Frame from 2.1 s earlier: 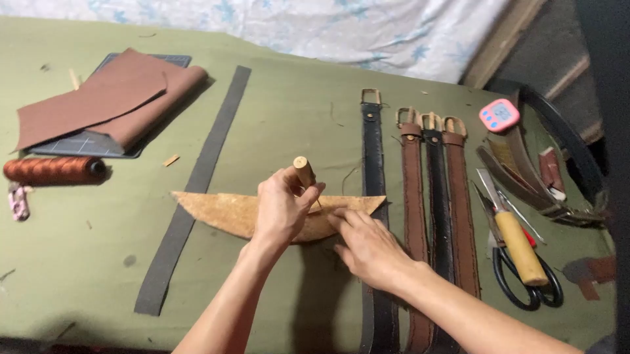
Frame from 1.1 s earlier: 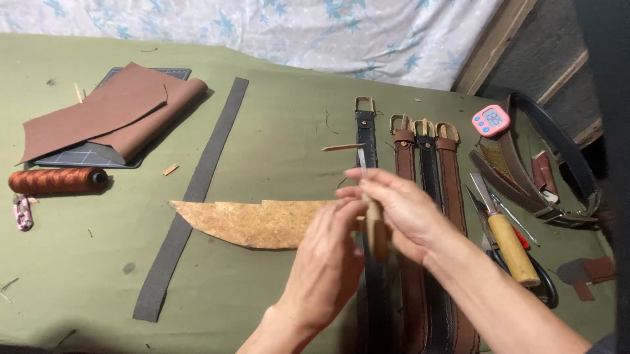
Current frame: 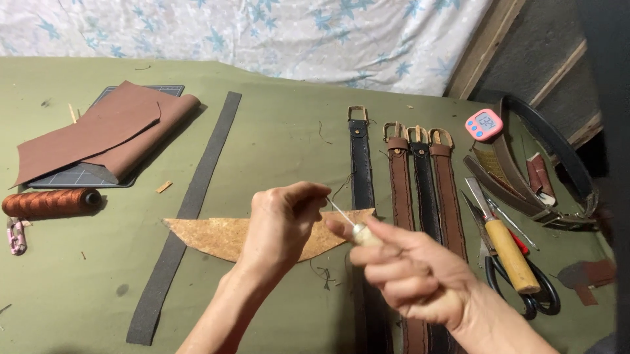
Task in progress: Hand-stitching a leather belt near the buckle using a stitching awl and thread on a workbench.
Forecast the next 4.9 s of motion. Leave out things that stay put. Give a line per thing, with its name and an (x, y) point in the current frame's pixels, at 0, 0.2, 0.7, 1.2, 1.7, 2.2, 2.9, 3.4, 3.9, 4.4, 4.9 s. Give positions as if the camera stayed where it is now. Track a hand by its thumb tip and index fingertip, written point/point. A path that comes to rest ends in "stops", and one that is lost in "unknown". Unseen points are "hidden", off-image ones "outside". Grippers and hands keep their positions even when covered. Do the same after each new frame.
wooden-handled stitching awl: (364, 235) (365, 242) (356, 261) (356, 271) (356, 253) (352, 262) (360, 250) (359, 242) (354, 237) (356, 238) (361, 234)
left hand: (319, 204)/(329, 192) (323, 208)/(336, 201) (318, 226)/(325, 226) (318, 234)/(328, 241) (315, 230)/(326, 223) (314, 221)/(328, 217) (320, 216)/(330, 209) (318, 203)/(327, 189) (321, 205)/(325, 188) (298, 200)/(310, 190) (296, 201)/(298, 192)
right hand: (370, 221)/(334, 226) (356, 250)/(348, 220) (341, 265)/(339, 245) (346, 270)/(333, 275) (361, 237)/(331, 250) (352, 244)/(337, 263) (366, 237)/(345, 251) (359, 225)/(341, 244) (350, 240)/(348, 249) (341, 249)/(350, 227) (353, 250)/(358, 227)

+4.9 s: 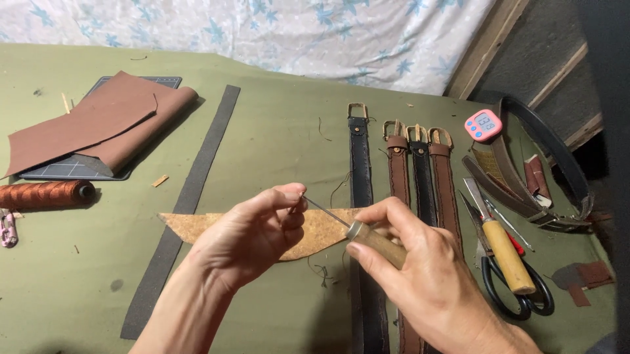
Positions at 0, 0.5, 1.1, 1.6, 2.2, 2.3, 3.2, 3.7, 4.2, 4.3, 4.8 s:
wooden-handled stitching awl: (361, 233) (350, 242) (362, 239) (363, 252) (364, 263) (366, 258) (362, 257) (363, 258) (363, 253) (365, 260) (361, 253)
small thin leather strip: (301, 196) (302, 195) (307, 197) (314, 207) hidden hidden hidden hidden hidden hidden hidden
left hand: (295, 199)/(298, 189) (294, 199)/(298, 188) (301, 199)/(304, 192) (304, 212)/(313, 205) (312, 224)/(320, 214) (310, 225)/(317, 216) (316, 220)/(325, 213) (317, 219)/(331, 216) (321, 220)/(334, 212) (321, 219)/(335, 211) (329, 218)/(339, 210)
right hand: (353, 249)/(358, 227) (362, 231)/(334, 255) (375, 233)/(355, 249) (366, 235)/(348, 265) (365, 244)/(348, 275) (354, 263)/(370, 272) (346, 262)/(358, 275) (367, 242)/(350, 270) (352, 256)/(365, 280) (360, 242)/(347, 273) (355, 257)/(354, 277)

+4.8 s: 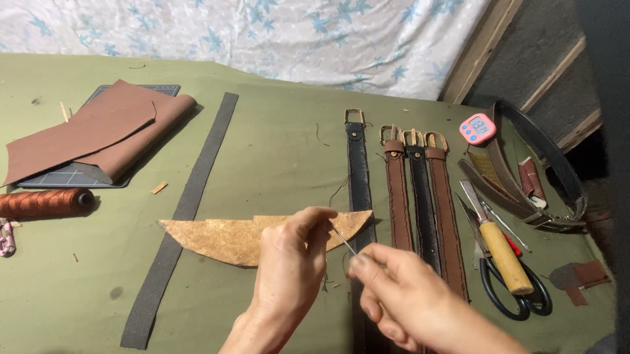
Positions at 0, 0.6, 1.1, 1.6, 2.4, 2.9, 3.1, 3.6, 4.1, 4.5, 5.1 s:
wooden-handled stitching awl: (358, 258) (367, 255) (357, 235) (362, 231) (355, 236) (359, 228) (358, 228) (361, 229) stops
small thin leather strip: hidden hidden (324, 197) (319, 186) (311, 186) (298, 179) (303, 182) (312, 184) (314, 186) stops
left hand: (326, 223)/(336, 215) (327, 216)/(337, 203) (317, 200)/(324, 175) (303, 178)/(321, 186) (307, 187)/(311, 186) (292, 184)/(303, 175) (297, 187)/(306, 182) (308, 186)/(315, 183) (306, 191)/(317, 187) stops
right hand: (353, 262)/(352, 282) (369, 238)/(347, 270) (349, 239)/(339, 253) (347, 237)/(346, 252) (357, 240)/(332, 252) (350, 235)/(331, 247) (346, 236)/(335, 247) (349, 235)/(335, 249) (353, 234)/(336, 249) (354, 232)/(337, 249) (350, 237)/(347, 255)

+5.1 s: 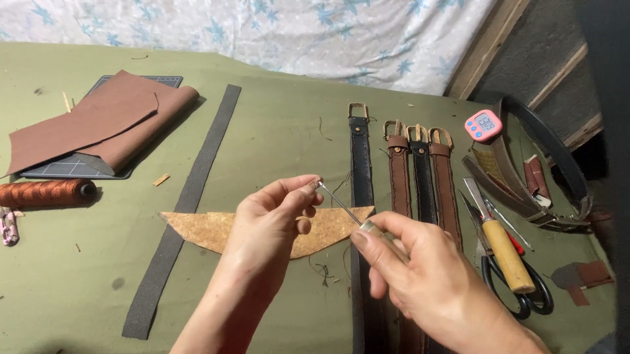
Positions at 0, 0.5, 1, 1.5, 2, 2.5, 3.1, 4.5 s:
wooden-handled stitching awl: (368, 227) (371, 231) (371, 230) (365, 228) (365, 228) (368, 240) (359, 245) (353, 251)
left hand: (313, 187)/(319, 182) (310, 192)/(320, 182) (314, 191)/(321, 183) (313, 193)/(318, 184) (313, 192)/(318, 182) (312, 188)/(321, 182) (312, 209)/(320, 215) (303, 217)/(313, 233)
right hand: (353, 234)/(349, 252) (358, 237)/(356, 250) (355, 236)/(358, 262) (355, 234)/(348, 257) (353, 233)/(354, 259) (370, 224)/(337, 252) (356, 245)/(343, 264) (359, 259)/(348, 283)

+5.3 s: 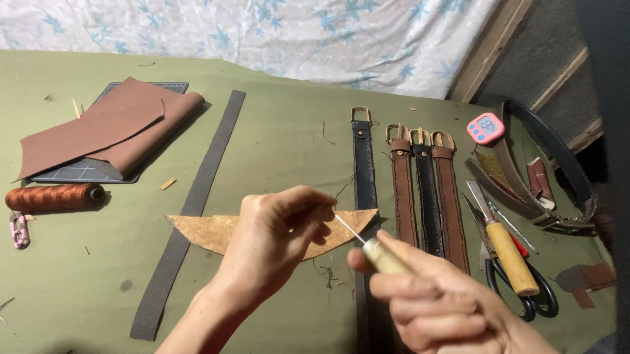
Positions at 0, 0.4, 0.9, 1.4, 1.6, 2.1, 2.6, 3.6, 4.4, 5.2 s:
wooden-handled stitching awl: (377, 253) (360, 248) (361, 234) (352, 235) (352, 243) (360, 239) (360, 232) (358, 227) (347, 228) (350, 247)
small thin leather strip: hidden hidden hidden hidden hidden hidden hidden (323, 168) (292, 186) (297, 186)
left hand: (323, 216)/(333, 213) (317, 206)/(328, 197) (317, 201)/(330, 192) (309, 199)/(323, 192) (313, 201)/(325, 192) (316, 200)/(330, 189) (314, 196)/(323, 187) (323, 175)/(320, 156) (289, 184)/(294, 174) (294, 187)/(297, 175)
right hand: (388, 237)/(357, 257) (359, 229)/(330, 261) (357, 238)/(356, 235) (361, 229)/(337, 232) (354, 234)/(331, 252) (370, 231)/(343, 242) (354, 247)/(362, 238) (366, 217)/(346, 226) (356, 229)/(330, 224) (359, 236)/(329, 250)

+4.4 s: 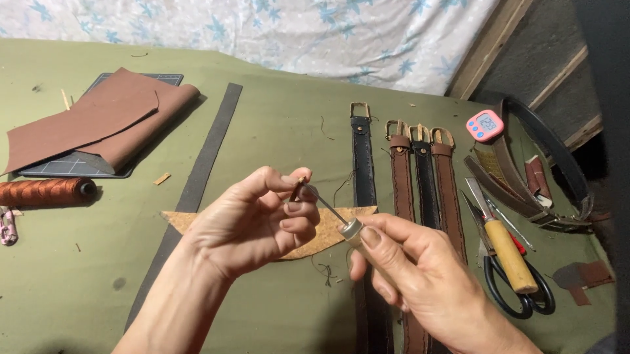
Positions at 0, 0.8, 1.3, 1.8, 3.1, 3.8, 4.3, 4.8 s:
wooden-handled stitching awl: (354, 232) (357, 251) (380, 228) (373, 232) (362, 235) (358, 244) (350, 264) (350, 249)
small thin leather strip: (298, 188) (304, 188) (315, 192) (317, 196) (334, 176) (330, 183) (330, 192) (334, 168)
left hand: (296, 186)/(300, 175) (301, 190)/(304, 176) (310, 197)/(313, 181) (314, 200)/(316, 186) (320, 187)/(324, 177) (317, 201)/(328, 173) (317, 202)/(322, 178) (309, 185)/(333, 149)
right hand: (366, 233)/(336, 227) (368, 241)/(335, 254) (369, 242)/(384, 220) (377, 242)/(372, 229) (358, 249)/(366, 240) (353, 254)/(361, 253) (362, 247)/(338, 270) (356, 245)/(352, 245)

